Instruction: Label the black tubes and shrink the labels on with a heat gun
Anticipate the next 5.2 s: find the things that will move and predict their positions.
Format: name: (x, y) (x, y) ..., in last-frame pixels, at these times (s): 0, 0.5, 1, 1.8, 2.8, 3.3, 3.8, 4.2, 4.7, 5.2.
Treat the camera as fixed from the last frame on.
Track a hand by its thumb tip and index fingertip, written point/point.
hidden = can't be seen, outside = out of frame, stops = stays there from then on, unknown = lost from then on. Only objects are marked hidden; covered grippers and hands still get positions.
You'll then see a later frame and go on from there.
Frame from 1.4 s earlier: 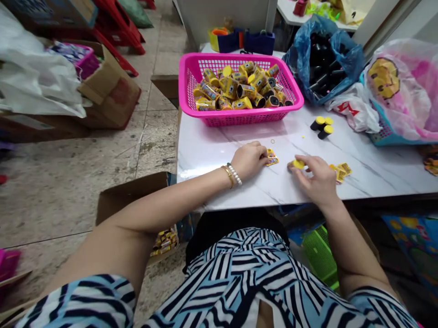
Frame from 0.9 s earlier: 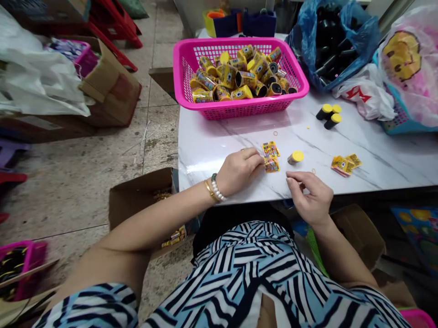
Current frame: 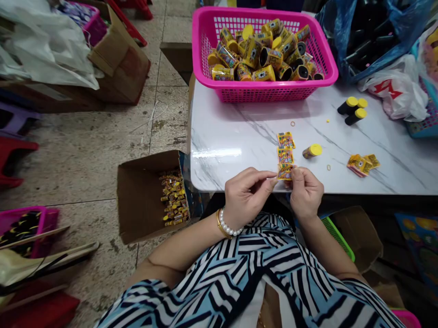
black tube with yellow cap: (312, 151) (312, 151) (313, 154) (304, 169) (292, 170) (275, 177) (274, 169) (278, 172) (277, 160) (306, 81)
yellow printed label sleeve: (285, 172) (274, 169) (274, 168) (279, 168) (284, 168) (272, 176) (272, 169) (276, 172) (275, 160) (306, 78)
left hand: (276, 179)/(279, 177) (273, 172)/(269, 172) (273, 167)/(269, 168) (278, 166)/(271, 166) (277, 163)/(272, 166) (289, 185)/(284, 171) (286, 176)/(282, 169) (282, 161)/(278, 170) (275, 149)/(276, 160) (259, 142)/(261, 142)
right hand: (295, 170)/(290, 183) (291, 170)/(291, 166) (311, 158)/(317, 145) (309, 173)/(307, 160) (289, 178)/(302, 164) (286, 187)/(285, 168) (280, 182)/(283, 170) (281, 176)/(282, 169) (277, 170)/(271, 152) (305, 80)/(303, 64)

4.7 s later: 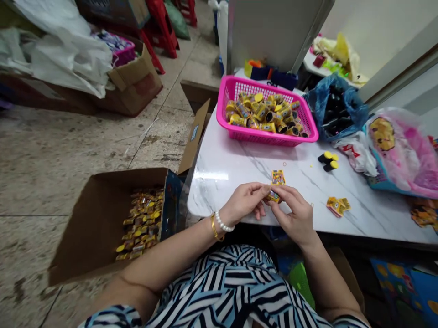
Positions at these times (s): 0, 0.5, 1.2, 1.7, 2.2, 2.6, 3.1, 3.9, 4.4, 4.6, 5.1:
black tube with yellow cap: (274, 195) (295, 140) (303, 124) stops
yellow printed label sleeve: (273, 195) (300, 141) hidden hidden hidden hidden hidden hidden hidden hidden hidden
yellow printed label sleeve: (279, 191) (279, 191) (279, 191) (283, 189) (279, 189) (293, 191) (288, 189) (285, 200) (281, 198) stops
left hand: (276, 187)/(273, 194) (264, 180)/(263, 178) (275, 193)/(269, 195) (280, 193)/(274, 196) (274, 191)/(269, 195) (282, 197)/(276, 203) (276, 190)/(271, 194) (286, 204)/(278, 202) (279, 204)/(278, 203) (278, 206)/(277, 200) (283, 210)/(279, 205)
right hand: (273, 204)/(271, 188) (299, 142)/(298, 132) (282, 192)/(282, 192) (285, 196)/(283, 193) (283, 188)/(281, 187) (295, 192)/(290, 199) (291, 187)/(287, 189) (290, 201)/(285, 205) (288, 200)/(282, 204) (282, 202)/(277, 204) (284, 206)/(280, 213)

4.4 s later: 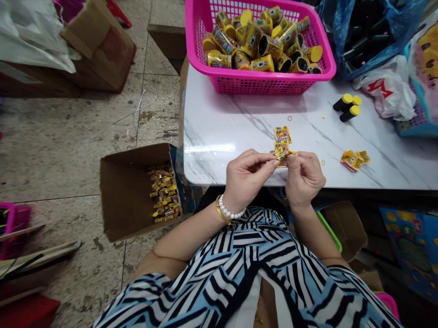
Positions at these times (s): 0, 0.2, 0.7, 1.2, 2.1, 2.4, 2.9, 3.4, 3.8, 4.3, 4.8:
black tube with yellow cap: (350, 114) (350, 114) (350, 114) (352, 112) (286, 151) (284, 157) (282, 157) (291, 148) (286, 102) (275, 112) (275, 109)
yellow printed label sleeve: (283, 155) (282, 154) (286, 156) (275, 157) (264, 147) (264, 149) (265, 152) (273, 142) (274, 89) (276, 102) (277, 101)
left hand: (280, 162)/(280, 161) (280, 164)/(277, 158) (286, 168)/(281, 164) (273, 156)/(268, 160) (267, 142)/(264, 147) (265, 141)/(265, 148) (265, 144)/(264, 154) (274, 151)/(269, 121) (284, 113)/(282, 93) (278, 104)/(274, 105) (281, 114)/(275, 104)
right hand: (292, 156)/(285, 163) (284, 159)/(279, 163) (288, 164)/(284, 172) (343, 110)/(359, 113) (291, 157)/(297, 142) (288, 166)/(294, 149) (284, 167)/(291, 151) (296, 159)/(307, 138) (296, 114)/(304, 87) (282, 121)/(283, 108) (281, 119)/(286, 104)

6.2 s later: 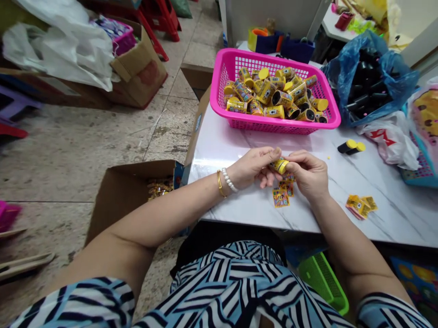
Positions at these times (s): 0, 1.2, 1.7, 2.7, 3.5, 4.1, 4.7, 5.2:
black tube with yellow cap: (279, 165) (276, 161) (278, 161) (320, 102) hidden hidden hidden hidden
yellow printed label sleeve: (277, 165) (275, 161) (277, 161) (319, 101) hidden hidden hidden hidden
yellow printed label sleeve: hidden hidden hidden hidden (293, 174) (294, 166) (301, 161) (295, 163)
left hand: (288, 150)/(282, 163) (282, 147)/(270, 165) (286, 149)/(276, 164) (283, 151)/(277, 152) (287, 168)/(288, 171) (285, 160)/(283, 164) (294, 164)/(291, 168) (299, 168)/(294, 166)
right hand: (285, 166)/(288, 161) (278, 170)/(281, 154) (282, 166)/(284, 147) (313, 112)/(322, 86) (318, 177)/(313, 174) (301, 154)/(295, 167) (309, 155)/(300, 167) (301, 162)/(295, 174)

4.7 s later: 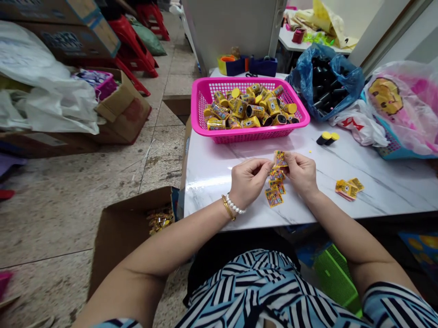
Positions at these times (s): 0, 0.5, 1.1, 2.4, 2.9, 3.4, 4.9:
black tube with yellow cap: (323, 138) (323, 138) (320, 141) (277, 157) (274, 160) (272, 154) (267, 163)
yellow printed label sleeve: (281, 159) (275, 162) (270, 167) (264, 159) (264, 159) (261, 154) (265, 162)
left hand: (272, 163)/(273, 167) (277, 165)/(274, 164) (270, 165)/(269, 169) (262, 158)/(263, 158) (262, 155)/(261, 158) (268, 165)/(266, 150) (268, 152)/(263, 164)
right hand: (285, 153)/(282, 165) (279, 160)/(279, 171) (322, 137)/(320, 132) (282, 160)/(285, 152) (277, 160)/(283, 154) (275, 162)/(279, 145) (270, 166)/(271, 159)

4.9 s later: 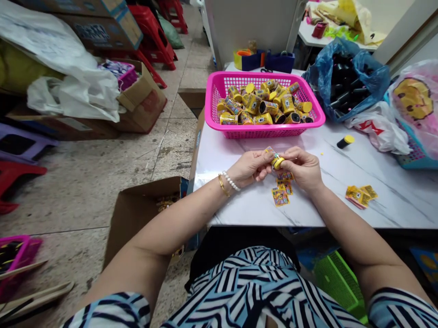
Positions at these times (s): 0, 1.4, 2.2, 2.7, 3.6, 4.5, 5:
black tube with yellow cap: (277, 161) (273, 165) (268, 167) (273, 152) hidden hidden hidden
black tube with yellow cap: (345, 142) (345, 142) (345, 142) (345, 142) (326, 151) (320, 160) (320, 160)
yellow printed label sleeve: (275, 160) (272, 166) (268, 167) (273, 153) hidden hidden hidden
yellow printed label sleeve: (283, 177) (283, 177) (283, 177) (283, 177) (287, 174) (283, 174) (279, 156)
left hand: (279, 151)/(273, 163) (276, 149)/(272, 168) (274, 151)/(267, 172) (270, 144)/(273, 167) (282, 169)/(280, 172) (282, 167)/(279, 169) (271, 152)/(265, 152)
right hand: (281, 165)/(281, 158) (275, 168)/(276, 162) (275, 173)/(268, 171) (276, 156)/(275, 151) (318, 155)/(320, 148) (313, 158)/(311, 151) (275, 155)/(278, 163)

